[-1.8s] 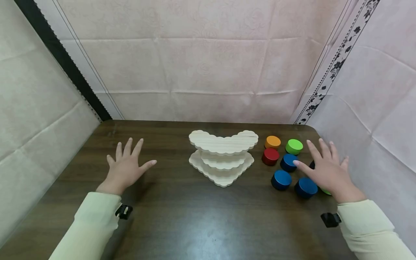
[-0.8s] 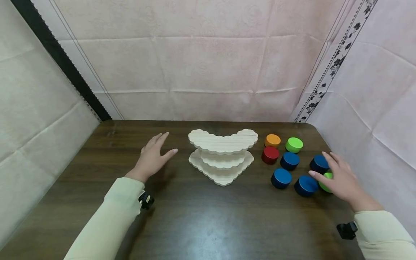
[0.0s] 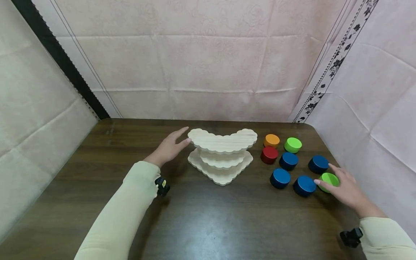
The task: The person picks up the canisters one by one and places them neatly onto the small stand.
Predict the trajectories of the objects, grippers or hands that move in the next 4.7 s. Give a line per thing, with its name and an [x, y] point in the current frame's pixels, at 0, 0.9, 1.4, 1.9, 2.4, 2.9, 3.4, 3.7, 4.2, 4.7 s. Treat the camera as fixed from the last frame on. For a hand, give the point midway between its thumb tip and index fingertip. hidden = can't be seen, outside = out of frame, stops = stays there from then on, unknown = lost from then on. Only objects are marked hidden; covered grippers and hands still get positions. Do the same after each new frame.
green canister: [328, 182] [328, 181] [329, 181] [329, 180] [329, 171] [316, 158] [291, 146] [273, 140] [249, 133] [226, 127]
right hand: [322, 171] [326, 177] [325, 181] [325, 179] [322, 170] [309, 157] [284, 144] [268, 140] [244, 133] [220, 128]

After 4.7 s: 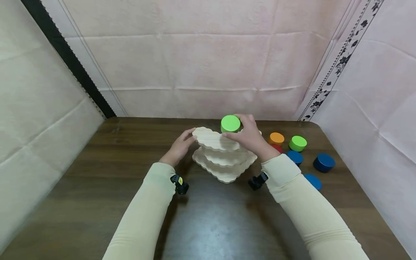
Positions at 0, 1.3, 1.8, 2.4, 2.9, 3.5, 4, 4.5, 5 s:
green canister: [230, 125] [205, 128] stops
right hand: [224, 127] [201, 130] [200, 129] [206, 126] [229, 133] [254, 139] [272, 152] [287, 162] [297, 172]

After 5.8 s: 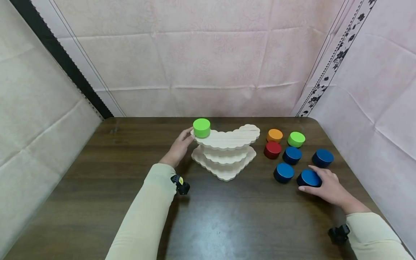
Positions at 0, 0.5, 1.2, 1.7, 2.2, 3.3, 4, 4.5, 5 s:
blue canister: [309, 180] [309, 179] [305, 171] [297, 160] [283, 149] [242, 133] [223, 134] [218, 134] [217, 135]
right hand: [303, 176] [305, 179] [300, 169] [292, 157] [279, 146] [238, 134] [219, 136] [213, 137] [214, 135]

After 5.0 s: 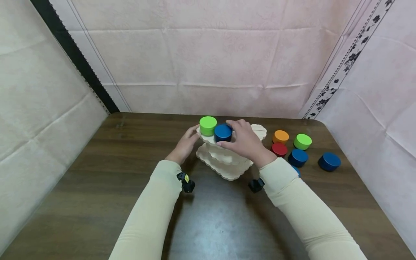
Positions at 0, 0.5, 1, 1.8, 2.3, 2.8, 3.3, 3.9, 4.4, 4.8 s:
blue canister: [296, 172] [296, 172] [296, 172] [296, 172] [296, 172] [291, 175] [291, 175] [290, 172] [285, 166] [282, 155]
right hand: [221, 133] [240, 138] [262, 149] [282, 163] [288, 168] [288, 170] [286, 172] [285, 171] [280, 165] [277, 154]

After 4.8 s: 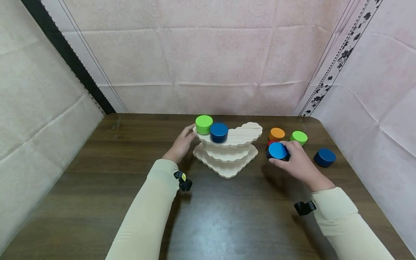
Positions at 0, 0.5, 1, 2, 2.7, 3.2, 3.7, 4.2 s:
blue canister: [277, 152] [266, 139] [254, 132] [240, 132] stops
right hand: [273, 151] [264, 138] [251, 132] [237, 133] [238, 131] [250, 133] [267, 137] [286, 142]

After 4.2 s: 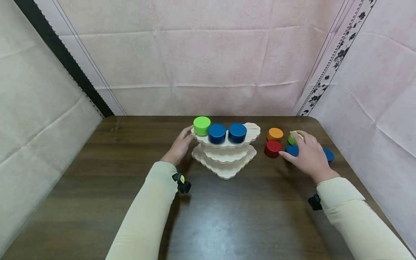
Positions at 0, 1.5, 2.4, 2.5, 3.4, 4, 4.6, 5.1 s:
blue canister: [328, 155] [322, 155] [323, 155] [322, 154] [306, 139] [285, 130] [268, 125] [256, 124]
right hand: [284, 142] [321, 152] [322, 154] [321, 153] [304, 137] [282, 128] [265, 124] [254, 124]

